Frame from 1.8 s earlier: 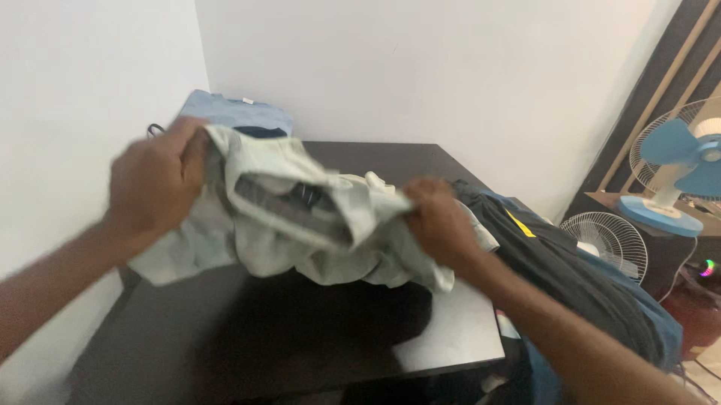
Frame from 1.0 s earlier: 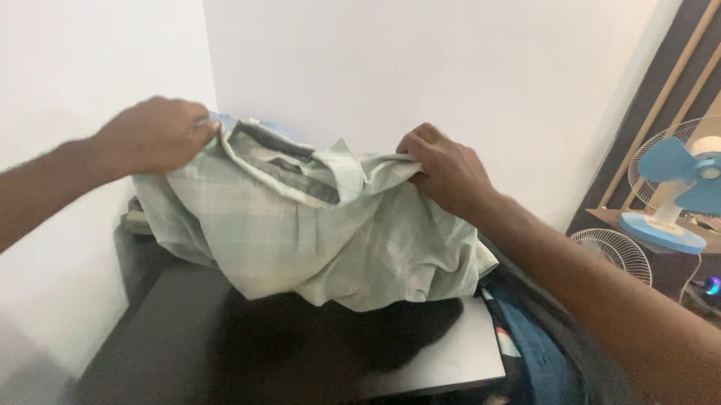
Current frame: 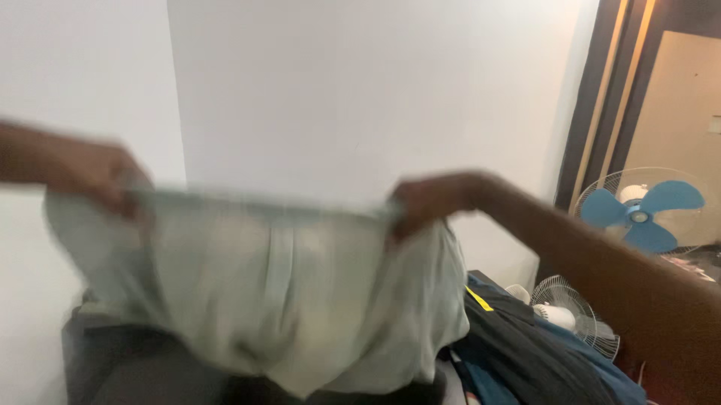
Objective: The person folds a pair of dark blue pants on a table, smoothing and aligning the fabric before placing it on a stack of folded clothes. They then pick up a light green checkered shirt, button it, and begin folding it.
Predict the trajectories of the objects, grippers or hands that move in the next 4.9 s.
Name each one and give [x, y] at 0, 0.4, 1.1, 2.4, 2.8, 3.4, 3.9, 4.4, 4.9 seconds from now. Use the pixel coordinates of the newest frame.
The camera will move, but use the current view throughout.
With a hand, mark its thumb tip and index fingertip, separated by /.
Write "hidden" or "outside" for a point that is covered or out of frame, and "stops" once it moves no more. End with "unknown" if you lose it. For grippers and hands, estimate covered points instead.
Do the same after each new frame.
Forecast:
light green checkered shirt: [276, 287] [279, 178] [259, 345] [320, 218] [311, 334] [318, 355] [321, 368] [329, 345] [322, 360]
left hand: [155, 206]/[143, 197] [175, 88]/[159, 89] [169, 220]/[136, 235] [210, 164]/[205, 160] [211, 316]/[210, 316] [242, 311]/[252, 304] [267, 305]/[257, 293] [282, 299]/[299, 331] [202, 340]/[205, 331]
right hand: [390, 223]/[397, 214] [384, 141]/[386, 132] [367, 210]/[383, 230] unknown

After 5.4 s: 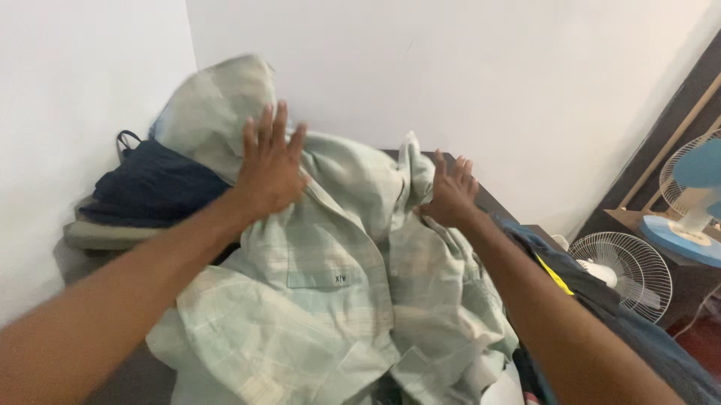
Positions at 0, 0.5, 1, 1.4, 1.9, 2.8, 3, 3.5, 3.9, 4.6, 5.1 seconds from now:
light green checkered shirt: [344, 264] [337, 304] [334, 317] [325, 332] [318, 320] [316, 341] [317, 346] [311, 336] [307, 328] [314, 335] [302, 336]
left hand: [302, 168]/[300, 119] [299, 320]/[290, 275] [297, 311]/[283, 265] [258, 318]/[235, 289] [395, 328]/[378, 277] [414, 348]/[385, 293] [414, 347]/[386, 294] [405, 349]/[381, 296] [397, 337]/[369, 287] [554, 403]/[524, 331] outside/[508, 338]
right hand: [413, 205]/[439, 146] [366, 308]/[379, 270] [374, 297]/[385, 262] [437, 266]/[435, 255] [469, 266]/[475, 275] [687, 195]/outside outside [531, 268]/[529, 253] [491, 364]/[550, 322] [546, 394]/[605, 349] [568, 371]/[608, 330]

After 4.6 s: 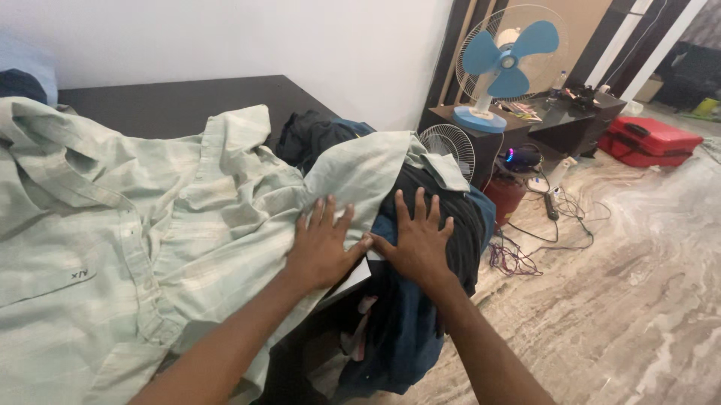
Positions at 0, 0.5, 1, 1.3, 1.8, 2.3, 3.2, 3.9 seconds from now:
light green checkered shirt: [152, 247] [142, 254] [157, 258] [161, 259] [182, 285] [183, 290] [177, 282] [172, 281]
left hand: [368, 236]/[346, 197] [361, 245]/[338, 207] [215, 217]/[218, 199] [118, 264]/[68, 236] outside outside/[7, 294] outside outside
right hand: [369, 236]/[401, 193] [387, 220]/[406, 183] [279, 206]/[283, 165] [198, 261]/[210, 223] [205, 233]/[212, 211] [182, 256]/[205, 232] [90, 284]/[117, 239] [90, 273]/[115, 230]

